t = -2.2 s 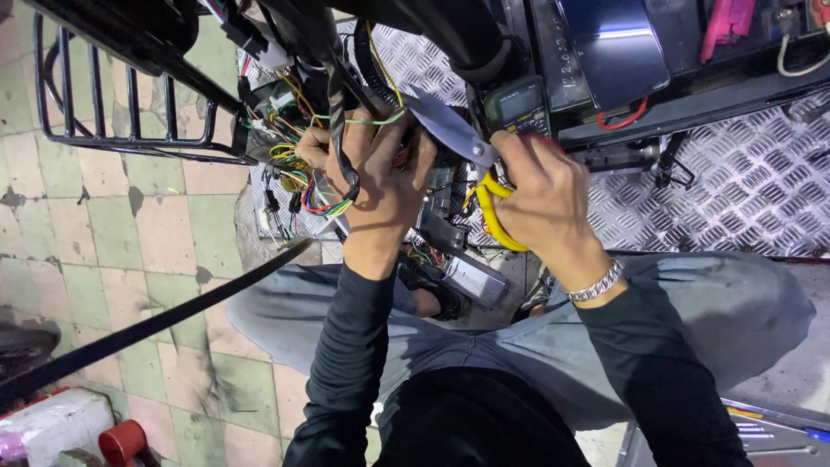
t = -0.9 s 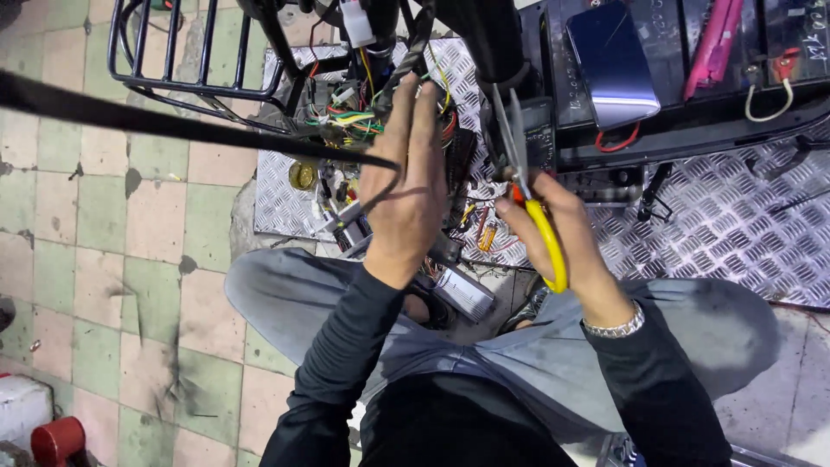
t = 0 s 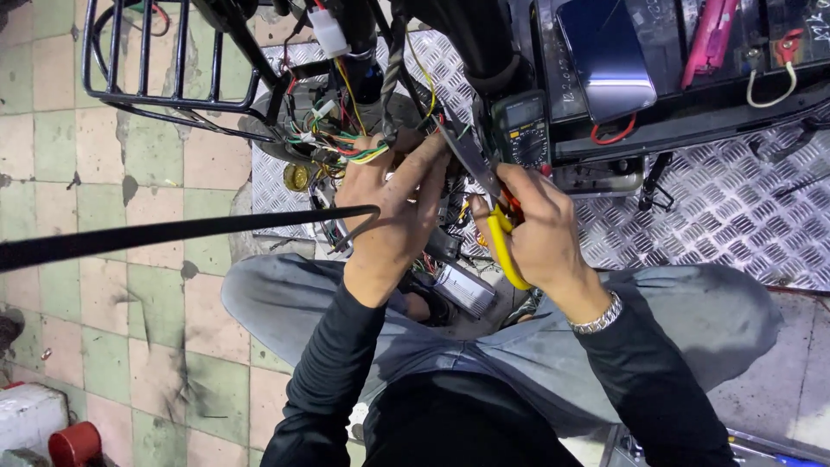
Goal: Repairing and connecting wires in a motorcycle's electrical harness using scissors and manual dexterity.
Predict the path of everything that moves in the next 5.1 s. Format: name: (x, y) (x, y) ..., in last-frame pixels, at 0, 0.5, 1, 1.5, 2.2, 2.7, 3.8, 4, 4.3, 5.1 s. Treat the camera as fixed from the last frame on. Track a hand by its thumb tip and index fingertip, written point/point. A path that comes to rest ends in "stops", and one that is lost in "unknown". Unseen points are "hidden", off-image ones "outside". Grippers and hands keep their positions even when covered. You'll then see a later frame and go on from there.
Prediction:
scissors with yellow and red handles: (494, 192) (488, 197) (482, 190) (478, 189) (478, 188) (475, 202) (501, 252) (500, 250) (487, 265) (495, 285)
multicolored wiring harness: (376, 147) (379, 149) (386, 152) (388, 149) (390, 147) (383, 149) (346, 176) stops
left hand: (442, 155)/(445, 135) (440, 151)/(445, 136) (439, 162)/(438, 148) (443, 156)/(440, 156) (441, 158)/(444, 157) (427, 175)/(425, 173) (392, 277)/(391, 266) (424, 278)/(425, 264) (435, 235)/(422, 219) (415, 300)/(421, 300)
right hand: (476, 202)/(490, 170) (471, 211)/(488, 177) (473, 203)/(491, 174) (468, 198)/(484, 171) (470, 196)/(482, 173) (467, 224)/(470, 237) (500, 270)/(522, 265) (494, 267)/(511, 266) (471, 270)/(481, 266) (441, 300)/(471, 273)

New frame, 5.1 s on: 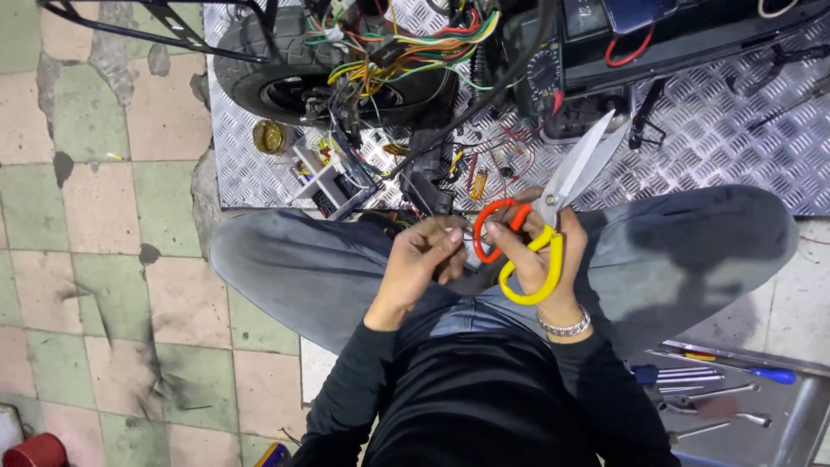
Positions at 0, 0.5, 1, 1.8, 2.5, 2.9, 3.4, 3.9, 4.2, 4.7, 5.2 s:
scissors with yellow and red handles: (549, 205) (555, 220) (549, 226) (548, 227) (560, 237) (564, 246) (551, 271) (563, 251) (530, 269) (535, 264) (544, 279)
short thin wire piece: (459, 233) (501, 212) (511, 195) (506, 198) (511, 212) (517, 223) (524, 247) (520, 248) (506, 242) (501, 258) (533, 234)
left hand: (460, 232)/(462, 234) (497, 204)/(494, 191) (516, 196)/(515, 186) (523, 201)/(522, 193) (533, 215)/(528, 211) (517, 232)/(518, 237) (519, 246)/(523, 244) (504, 251)/(511, 242) (502, 243)/(500, 238) (511, 271)/(490, 256) (520, 246)/(527, 244)
right hand: (490, 229)/(520, 198) (506, 244)/(531, 204) (517, 249)/(543, 207) (532, 239)/(554, 210) (552, 240)/(566, 215) (555, 236)/(570, 220) (529, 274)/(543, 242) (532, 275)/(538, 257) (508, 292)/(526, 256) (518, 280)/(540, 255) (528, 297)/(536, 267)

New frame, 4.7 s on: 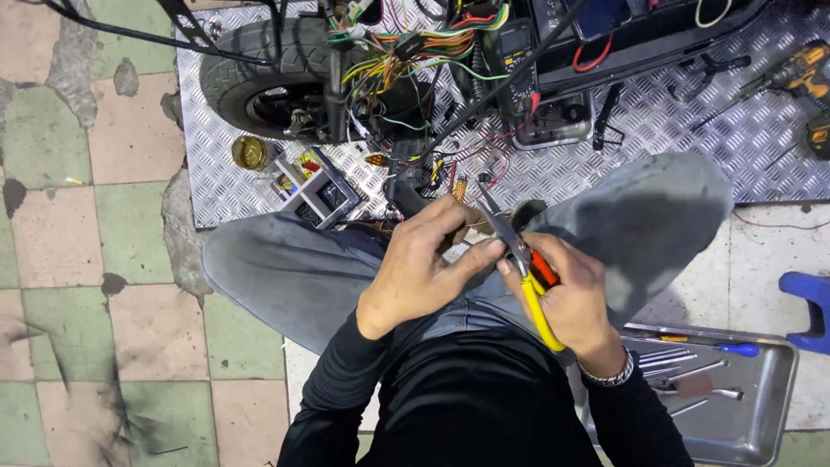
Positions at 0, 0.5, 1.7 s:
short thin wire piece: (490, 233) (517, 210) (503, 243)
left hand: (500, 244)/(479, 233) (507, 221)/(512, 221) (517, 244)/(457, 248)
right hand: (503, 266)/(521, 240) (514, 281)/(519, 253) (509, 265)/(523, 240)

